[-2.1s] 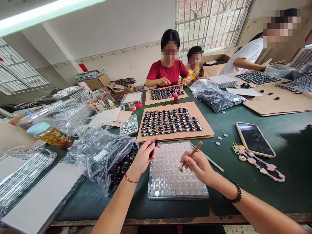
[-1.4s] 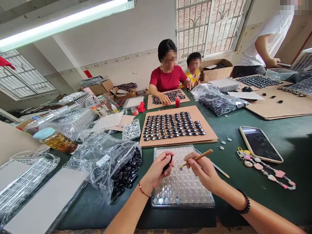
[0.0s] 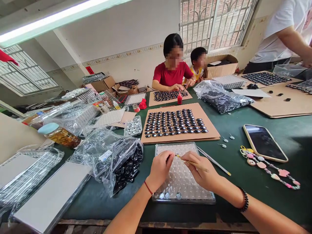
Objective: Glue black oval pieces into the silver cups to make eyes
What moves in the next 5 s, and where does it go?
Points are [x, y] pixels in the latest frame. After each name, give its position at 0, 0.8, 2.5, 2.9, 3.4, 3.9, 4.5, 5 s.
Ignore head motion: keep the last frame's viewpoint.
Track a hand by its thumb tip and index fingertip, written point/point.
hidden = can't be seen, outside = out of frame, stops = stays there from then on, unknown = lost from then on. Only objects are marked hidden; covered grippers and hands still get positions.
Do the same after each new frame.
wooden pick-up stick: [193, 163] [199, 154] [223, 146] [216, 146] [204, 156] [198, 167] [198, 169] [195, 156]
black oval piece: [169, 157] [172, 154] [151, 135] [150, 138] [172, 161] [175, 161] stops
silver oval disc: [176, 155] [178, 152] [194, 141] [190, 144] [181, 156] [179, 160] [178, 163] hidden
left hand: [174, 156]/[177, 160] [176, 154]/[176, 151] [157, 131]/[155, 128] [156, 134]/[157, 138] [181, 163]/[180, 163] [183, 165]/[182, 160] [183, 166]/[183, 161] [183, 166]/[183, 164]
right hand: [187, 162]/[181, 162] [194, 155]/[187, 156] [217, 144]/[211, 144] [209, 146]/[202, 147] [198, 156]/[191, 157] [190, 166]/[184, 167] [189, 167]/[184, 168] [187, 156]/[186, 163]

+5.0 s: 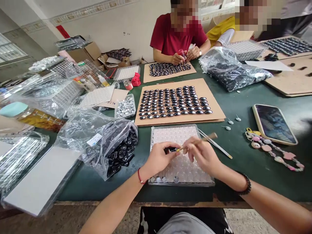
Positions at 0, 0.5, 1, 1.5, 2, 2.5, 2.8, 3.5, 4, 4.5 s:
wooden pick-up stick: [197, 142] [188, 134] [197, 124] [207, 83] [203, 89] [201, 116] [195, 124] [190, 131] [183, 162] [195, 150]
black oval piece: [173, 149] [176, 149] [186, 136] [202, 92] hidden hidden hidden hidden hidden hidden
black oval piece: hidden hidden hidden hidden hidden [172, 151] [171, 149] [174, 143] [166, 140] [160, 143]
silver oval disc: hidden hidden hidden hidden hidden hidden hidden hidden [177, 182] [177, 147]
left hand: [181, 153]/[182, 149] [181, 153]/[183, 146] [168, 140]/[169, 134] [172, 144]/[174, 139] [169, 140]/[169, 144] [175, 144]/[177, 147] [175, 145]/[175, 147] [176, 146]/[172, 142] [168, 138]/[171, 138] [172, 142]/[171, 141]
right hand: [188, 143]/[185, 150] [180, 150]/[181, 144] [190, 135]/[189, 130] [202, 91]/[203, 92] [201, 90]/[202, 93] [191, 121]/[187, 121] [187, 130]/[183, 131] [184, 138]/[180, 139] [176, 167]/[182, 174] [184, 151]/[182, 153]

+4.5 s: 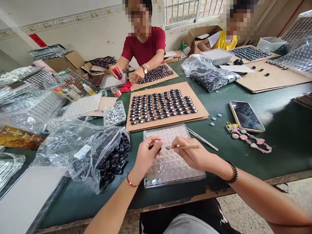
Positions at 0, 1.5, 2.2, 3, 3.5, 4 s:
wooden pick-up stick: [184, 148] [188, 135] [198, 134] [189, 148] [185, 150] [184, 152]
black oval piece: [152, 146] [161, 142] [114, 119] [160, 148] [163, 148] [164, 150]
silver oval disc: [168, 148] [173, 139] [172, 138] [167, 148] stops
left hand: [163, 143]/[163, 143] [165, 144]/[162, 139] [127, 116]/[124, 114] [170, 150]/[169, 147] stops
right hand: [175, 150]/[173, 153] [182, 135]/[178, 140] [190, 132]/[185, 138] [180, 148]/[175, 152] [176, 151]/[173, 153] [175, 151]/[174, 155]

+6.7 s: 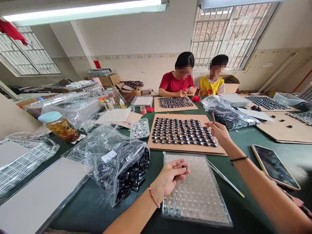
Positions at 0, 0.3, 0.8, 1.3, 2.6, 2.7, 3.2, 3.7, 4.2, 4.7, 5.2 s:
wooden pick-up stick: [214, 120] [199, 173] [195, 193] [211, 167] [212, 175] [211, 176] [220, 172] [229, 171] [217, 176] [216, 178] [214, 178]
black oval piece: hidden [184, 167] [178, 155] [177, 157] [181, 166] [179, 166] [186, 166] [149, 136] [188, 168] stops
silver oval disc: hidden hidden [184, 207] [191, 172] [192, 166] [191, 165] [191, 165] [199, 165] [193, 167] [191, 169] hidden
left hand: [186, 167]/[185, 161] [183, 162]/[184, 157] [176, 153]/[176, 154] [175, 152]/[178, 155] [189, 164]/[187, 171] [188, 164]/[186, 170] [194, 170]/[193, 164] [157, 132]/[156, 131] [195, 172]/[192, 166] [196, 172]/[194, 167] [193, 169]/[195, 167]
right hand: [208, 124]/[205, 126] [195, 169]/[191, 183] [187, 198]/[188, 209] [203, 166]/[200, 172] [200, 171]/[198, 172] [202, 171]/[197, 172] [210, 169]/[204, 172] [218, 166]/[212, 168] [206, 171]/[200, 173] [204, 172]/[199, 175] [202, 173]/[198, 176]

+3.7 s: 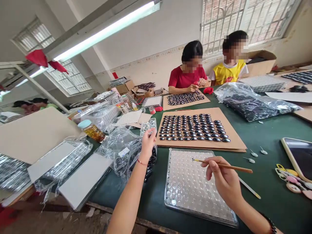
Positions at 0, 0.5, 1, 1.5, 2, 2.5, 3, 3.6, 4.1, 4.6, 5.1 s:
wooden pick-up stick: [223, 166] [212, 170] [211, 172] [210, 173] [205, 151] [199, 158] [222, 108] [218, 108] [185, 182] [200, 168] [198, 161]
black oval piece: [150, 134] [187, 163] [187, 163] [188, 163] [188, 164] [189, 164] [216, 115] hidden hidden hidden hidden
black oval piece: hidden hidden hidden hidden hidden hidden [182, 162] [179, 151] [177, 152] [172, 155] [179, 158]
silver oval disc: hidden hidden hidden hidden hidden hidden hidden hidden [171, 196] [181, 165] [188, 158]
left hand: [157, 130]/[158, 129] [193, 167]/[192, 161] [194, 166]/[194, 161] [191, 164]/[195, 162] [191, 162]/[194, 165] [191, 162]/[192, 160] [182, 165]/[181, 153] [184, 152]/[184, 151] [181, 151]/[183, 151] [182, 152]/[178, 160] [187, 158]/[187, 161]
right hand: [212, 161]/[207, 162] [200, 165]/[196, 167] [199, 167]/[196, 169] [197, 167]/[195, 170] [202, 155]/[204, 166] [191, 165]/[189, 164] [218, 115]/[217, 115] [216, 111]/[214, 115] [178, 182]/[181, 194] [193, 166]/[188, 168] [194, 160]/[191, 161]

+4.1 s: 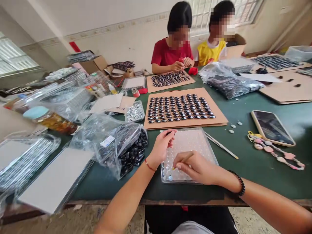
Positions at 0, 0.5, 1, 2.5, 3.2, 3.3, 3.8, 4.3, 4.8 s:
wooden pick-up stick: [182, 161] [196, 144] [192, 138] [205, 137] [197, 142] [197, 143] [188, 135] [209, 94] [202, 89]
black oval piece: [170, 134] [165, 137] [172, 139] [175, 141] [177, 141] [177, 140] [178, 139] [206, 102] [201, 95]
silver oval disc: [171, 177] [177, 145] [182, 137] [180, 139] [179, 140] hidden hidden hidden hidden
left hand: [174, 132]/[176, 132] [176, 133]/[171, 141] [180, 138]/[179, 141] [184, 143]/[182, 145] [182, 143]/[183, 139] [180, 141]/[183, 139] [183, 138]/[183, 135] [144, 151]/[139, 144] [145, 151]/[144, 147]
right hand: [177, 162]/[179, 172] [189, 144]/[184, 147] [188, 139]/[185, 140] [200, 137]/[193, 138] [192, 142]/[187, 143] [191, 143]/[186, 144] [184, 139]/[184, 140] [205, 102]/[203, 100] [203, 95]/[202, 95]

